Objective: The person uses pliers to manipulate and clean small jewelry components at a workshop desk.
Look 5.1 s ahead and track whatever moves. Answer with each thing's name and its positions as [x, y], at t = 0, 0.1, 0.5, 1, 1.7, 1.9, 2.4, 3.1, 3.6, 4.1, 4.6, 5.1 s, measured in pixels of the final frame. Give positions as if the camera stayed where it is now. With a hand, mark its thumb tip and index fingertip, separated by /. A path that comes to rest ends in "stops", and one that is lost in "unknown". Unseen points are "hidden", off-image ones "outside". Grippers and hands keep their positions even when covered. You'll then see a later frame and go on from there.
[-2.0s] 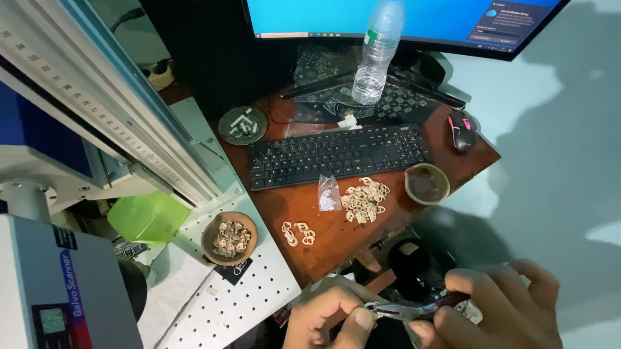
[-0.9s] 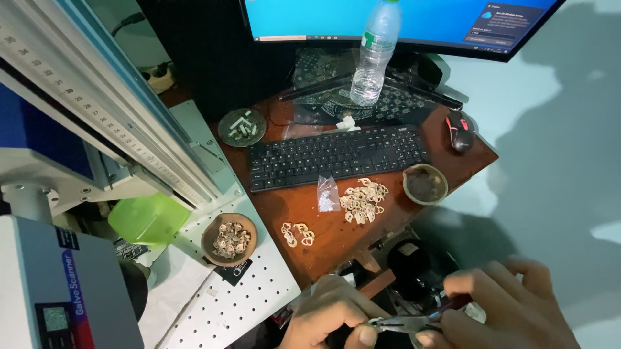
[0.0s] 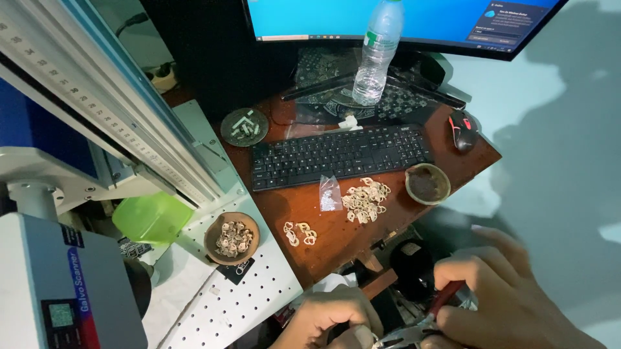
red-handled pliers: [419, 331] [419, 332] [420, 335] [420, 336] [425, 336] [428, 338] [448, 309] [422, 267] [393, 271] [378, 267] [391, 278] [383, 268]
small gold jewelry link: [376, 341] [375, 342] [374, 344] [371, 346] [380, 336] [383, 333] [390, 325] [377, 282] [357, 254] [347, 251] [349, 249] [351, 254]
left hand: [375, 322]/[367, 344] [377, 328]/[368, 346] [378, 329]/[373, 346] [369, 327]/[358, 345] [375, 340]/[370, 348] [378, 348]/outside [384, 319]/[390, 337] [372, 285]/[381, 273] [351, 252]/[370, 250] [344, 254]/[364, 254] [343, 252]/[359, 243] [347, 258]/[365, 251]
right hand: [419, 329]/[453, 328] [417, 328]/[456, 328] [413, 334]/[453, 336] [426, 338]/[445, 340] [436, 324]/[437, 307] [439, 330]/[435, 302] [438, 317]/[425, 304] [406, 298]/[403, 295] [401, 296]/[400, 287] [385, 289]/[389, 282] [385, 289]/[385, 279] [379, 286]/[386, 281]

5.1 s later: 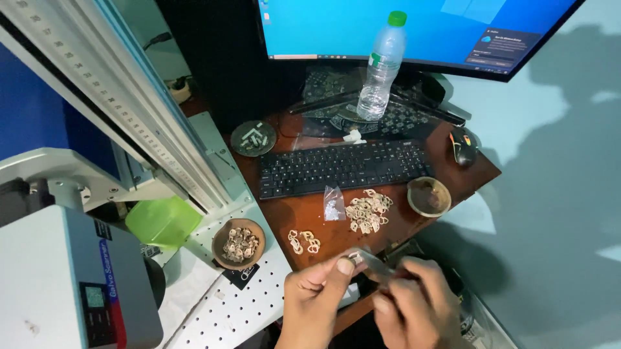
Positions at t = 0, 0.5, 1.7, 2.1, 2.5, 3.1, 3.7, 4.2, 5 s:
red-handled pliers: [384, 272] [366, 267] [434, 305] [440, 308] [436, 304] [424, 293] [385, 218] [378, 202] [329, 222]
small gold jewelry link: [354, 258] [345, 260] [383, 322] [387, 328] [386, 321] [379, 308] [356, 237] hidden hidden
small gold jewelry link: [313, 246] [313, 246] [313, 246] [313, 246] [313, 246] [313, 246] hidden hidden [304, 212]
left hand: [350, 261]/[367, 256] [345, 261]/[362, 258] [372, 326]/[379, 308] [376, 334]/[381, 317] [380, 322]/[382, 316] [380, 312]/[382, 300] [348, 238]/[352, 230] [309, 256]/[321, 243] [307, 217]/[306, 208]
right hand: [380, 289]/[386, 285] [374, 293]/[375, 280] [399, 316]/[402, 320] [398, 317]/[410, 321] [392, 317]/[402, 321] [379, 304]/[384, 300] [365, 238]/[371, 239] [369, 214]/[382, 220] [327, 228]/[328, 226]

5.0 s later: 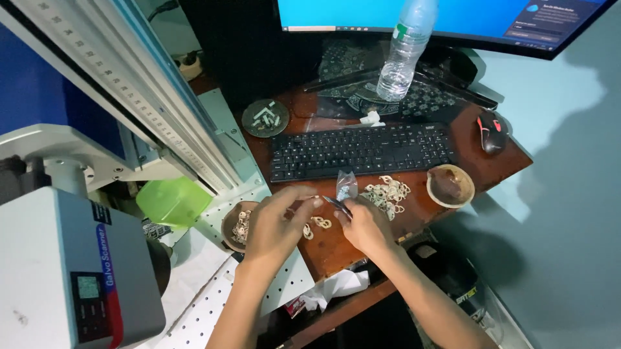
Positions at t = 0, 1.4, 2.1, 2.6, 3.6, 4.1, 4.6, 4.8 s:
red-handled pliers: [342, 207] [353, 200] [334, 202] [360, 194] [403, 267] [401, 276] [400, 283] [402, 286]
small gold jewelry link: [315, 198] [278, 192] [284, 193] [306, 214] [349, 253] [344, 257] [346, 262] [347, 265]
left hand: [318, 204]/[317, 194] [282, 198]/[283, 182] [287, 200]/[286, 188] [307, 214]/[311, 204] [346, 266]/[339, 231] [343, 264]/[330, 233] [347, 269]/[331, 231] [348, 271]/[336, 233]
right hand: [339, 214]/[340, 212] [350, 207]/[349, 199] [337, 206]/[335, 195] [347, 197]/[343, 193] [371, 261]/[366, 258] [366, 260]/[361, 255] [364, 266]/[361, 263] [365, 269]/[365, 268]

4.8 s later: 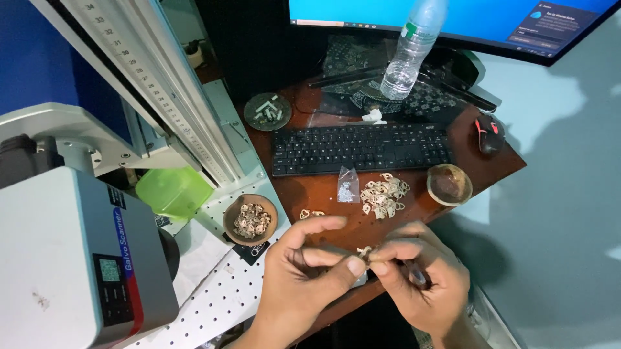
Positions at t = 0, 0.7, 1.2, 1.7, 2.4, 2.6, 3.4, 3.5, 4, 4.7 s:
red-handled pliers: [415, 275] [421, 271] [427, 272] [432, 271] [434, 260] [433, 253] [430, 245] [428, 243] [425, 239] [436, 236]
small gold jewelry link: [364, 253] [368, 257] [370, 260] [373, 263] [376, 262] [377, 260] [378, 256] [376, 253] [374, 250] [385, 254]
left hand: [360, 261]/[346, 224] [363, 264]/[351, 226] [366, 268]/[354, 230] [367, 269]/[358, 232] [369, 266]/[355, 231] [371, 264]/[355, 230] [373, 262]/[354, 232] [372, 261]/[355, 232] [374, 263]/[357, 235] [381, 265]/[372, 239]
right hand: [379, 258]/[377, 258] [380, 258]/[379, 258] [381, 264]/[382, 261] [389, 267]/[384, 262] [392, 264]/[385, 263] [394, 259]/[387, 256] [394, 256]/[389, 248] [394, 254]/[389, 247] [389, 251]/[388, 244] [397, 257]/[409, 237]

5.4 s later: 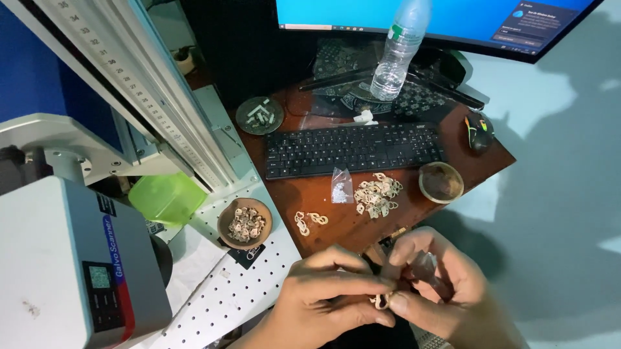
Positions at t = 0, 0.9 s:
red-handled pliers: [425, 269] [422, 252]
small gold jewelry link: [379, 301] [378, 283]
left hand: [384, 313]/[385, 278] [380, 288]/[377, 269]
right hand: [397, 293]/[397, 265] [392, 278]/[392, 256]

